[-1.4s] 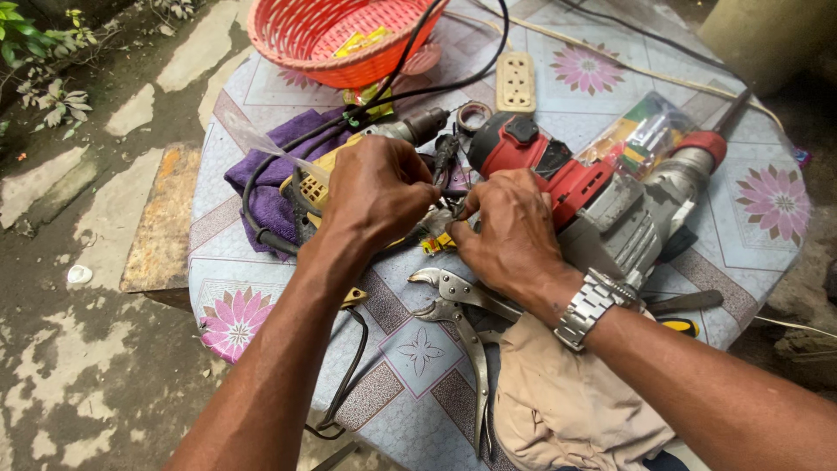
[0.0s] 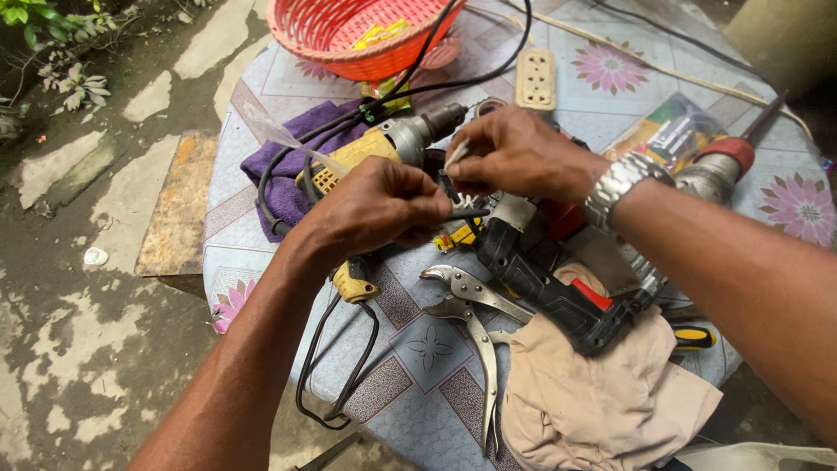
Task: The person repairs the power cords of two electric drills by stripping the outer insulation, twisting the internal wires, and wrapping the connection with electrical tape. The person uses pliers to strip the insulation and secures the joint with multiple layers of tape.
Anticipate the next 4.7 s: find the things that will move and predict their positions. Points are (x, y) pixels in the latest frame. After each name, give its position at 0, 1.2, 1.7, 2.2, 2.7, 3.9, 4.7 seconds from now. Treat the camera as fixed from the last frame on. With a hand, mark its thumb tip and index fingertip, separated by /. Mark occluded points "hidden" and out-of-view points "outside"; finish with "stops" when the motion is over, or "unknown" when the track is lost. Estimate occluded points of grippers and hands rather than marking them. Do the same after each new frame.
black power cord: (460, 215) (444, 236) (441, 214) (446, 213) (455, 223) (449, 217) (448, 226)
white strip of wrapping tape: (458, 153) (452, 207) (412, 204) (389, 208) (493, 140) (459, 119) (510, 29)
left hand: (444, 209)/(444, 213) (432, 196)/(417, 198) (421, 181)/(409, 200) (428, 184)/(421, 202) (451, 188)/(437, 193) (448, 248)/(448, 236) (437, 258)/(437, 240)
right hand: (451, 167)/(447, 169) (467, 221)/(469, 213) (478, 221)/(470, 217) (480, 222)/(467, 213) (472, 194)/(476, 205) (449, 159)/(449, 169) (537, 8)/(536, 22)

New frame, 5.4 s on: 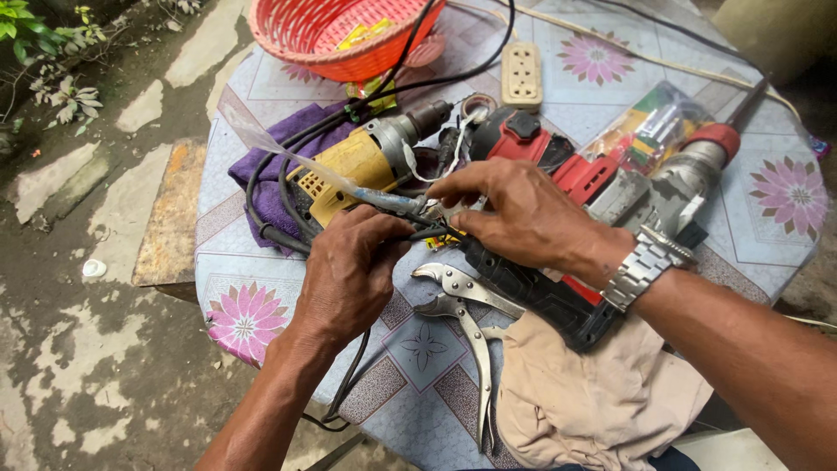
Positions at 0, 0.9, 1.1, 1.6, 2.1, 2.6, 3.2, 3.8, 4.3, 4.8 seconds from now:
black power cord: (425, 224) (433, 214) (431, 212) (423, 213) (377, 190) (396, 169) (416, 151) (418, 147) (387, 176) (387, 187)
left hand: (406, 246)/(408, 231) (394, 196)/(406, 204) (396, 190)/(400, 197) (409, 193)/(404, 203) (347, 191)/(339, 178) (366, 125)/(356, 134) (384, 123)/(383, 164) (384, 117)/(367, 128) (357, 145)/(324, 177) (363, 156)/(319, 192)
right hand: (455, 215)/(436, 188) (459, 213)/(460, 208) (458, 212)/(459, 207) (453, 213)/(454, 210) (456, 215)/(456, 212) (459, 209)/(463, 206) (456, 210)/(461, 208) stops

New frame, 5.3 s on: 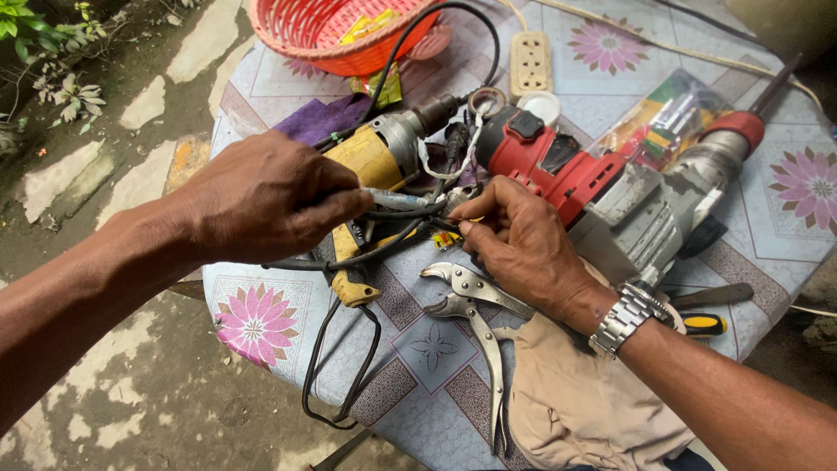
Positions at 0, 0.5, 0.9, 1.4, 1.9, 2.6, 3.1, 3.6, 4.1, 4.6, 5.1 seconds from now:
black power cord: (392, 213) (392, 209) (389, 212) (385, 210) (387, 203) (375, 210) (367, 211) (372, 217) (405, 226) (424, 218) (423, 227)
left hand: (373, 205)/(352, 220) (364, 198)/(351, 209) (365, 202)/(336, 226) (352, 200)/(338, 225) (351, 193)/(333, 232) (338, 198)/(339, 229) (333, 197)/(321, 237) (341, 214)/(326, 254) (391, 240)/(370, 212) (425, 212)/(424, 212) (427, 240)/(424, 232)
right hand: (465, 227)/(467, 221) (458, 234)/(465, 224) (465, 216)/(463, 209) (465, 212)/(454, 211) (434, 210)/(447, 222) (442, 250)/(447, 216) (453, 258)/(462, 228) (467, 245)/(461, 228) (466, 243)/(458, 224) (461, 247)/(452, 221) (458, 250)/(450, 233)

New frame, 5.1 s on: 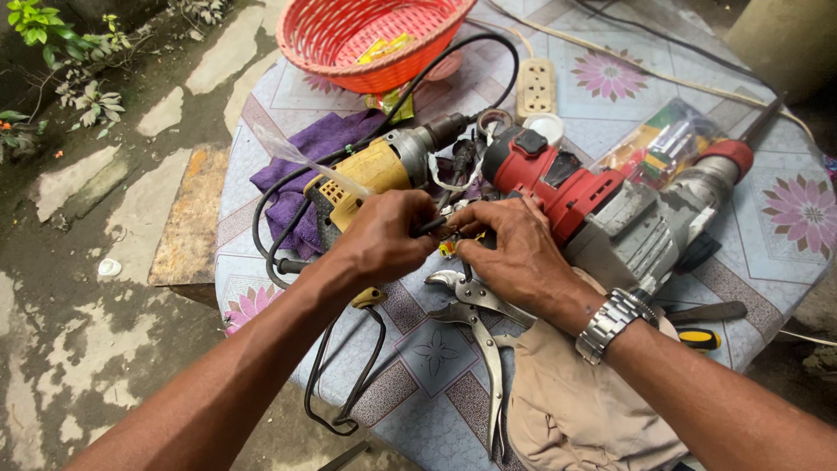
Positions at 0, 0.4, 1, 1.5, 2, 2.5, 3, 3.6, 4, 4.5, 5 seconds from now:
left hand: (432, 240)/(430, 232) (438, 244)/(426, 232) (446, 238)/(440, 231) (444, 233)/(435, 232) (451, 223)/(441, 228) (442, 223)/(439, 223) (442, 231)/(443, 219) (442, 221)/(445, 222) (442, 220)/(444, 223) (442, 228)/(444, 218) (439, 229)/(436, 233)
right hand: (462, 248)/(455, 233) (457, 251)/(458, 237) (462, 252)/(458, 238) (455, 235)/(458, 238) (460, 219)/(454, 230) (462, 220)/(461, 215) (466, 208)/(476, 214) (465, 212)/(469, 215) (463, 212)/(467, 214) (453, 199)/(459, 202) (450, 228)/(460, 227)

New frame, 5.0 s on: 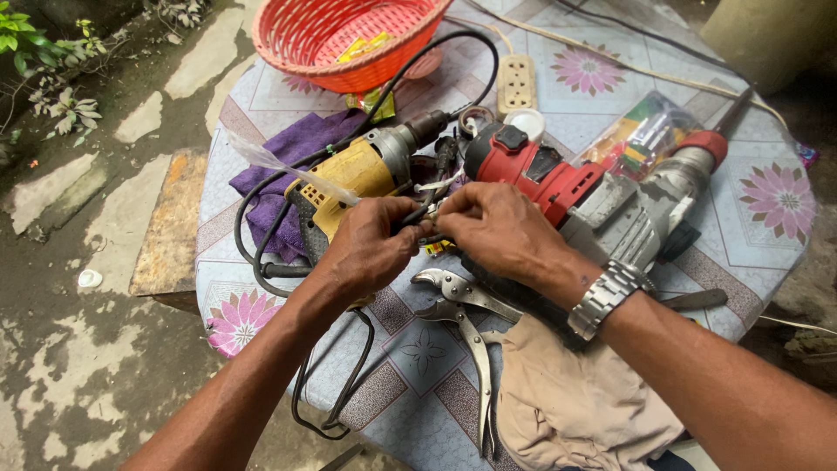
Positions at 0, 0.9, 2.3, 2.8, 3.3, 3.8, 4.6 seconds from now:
black power cord: (413, 216) (417, 224) (413, 220) (416, 217) (417, 211) (415, 206) (418, 197)
left hand: (428, 228)/(425, 232) (436, 242)/(421, 240) (427, 225)/(424, 214) (438, 223)/(427, 210) (433, 210)/(430, 218) (438, 204)/(438, 217) (429, 209)/(422, 208)
right hand: (438, 227)/(448, 226) (435, 258)/(427, 250) (475, 226)/(446, 209) (468, 230)/(465, 212) (482, 233)/(473, 218) (479, 220)/(448, 200) (463, 200)/(460, 193)

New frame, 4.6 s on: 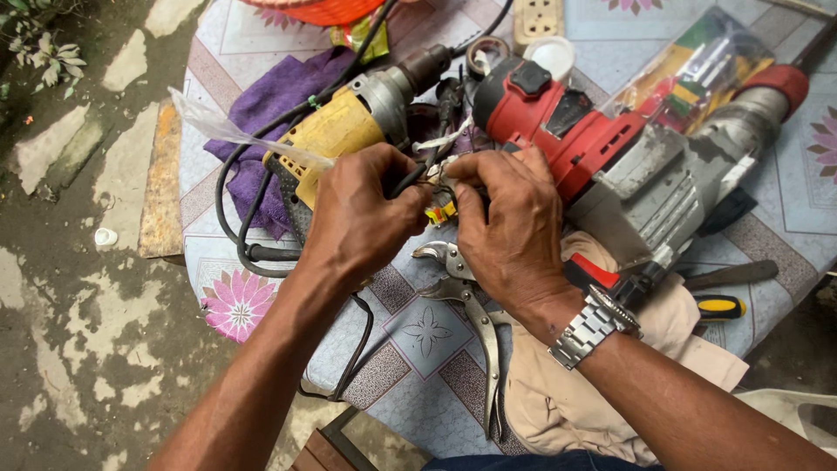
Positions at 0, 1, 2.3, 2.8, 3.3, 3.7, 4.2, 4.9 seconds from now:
left hand: (423, 191)/(416, 189) (417, 175)/(414, 177) (418, 172)/(418, 173) (427, 184)/(424, 178) (424, 183)/(426, 187) (426, 185)/(427, 186) (424, 181)/(423, 183) (435, 189)/(425, 175)
right hand: (462, 183)/(458, 175) (459, 175)/(442, 162) (440, 196)/(439, 181) (434, 206)/(442, 190) (429, 199)/(443, 190) (430, 192)/(447, 190) (430, 204)/(443, 187) (445, 197)/(447, 191)

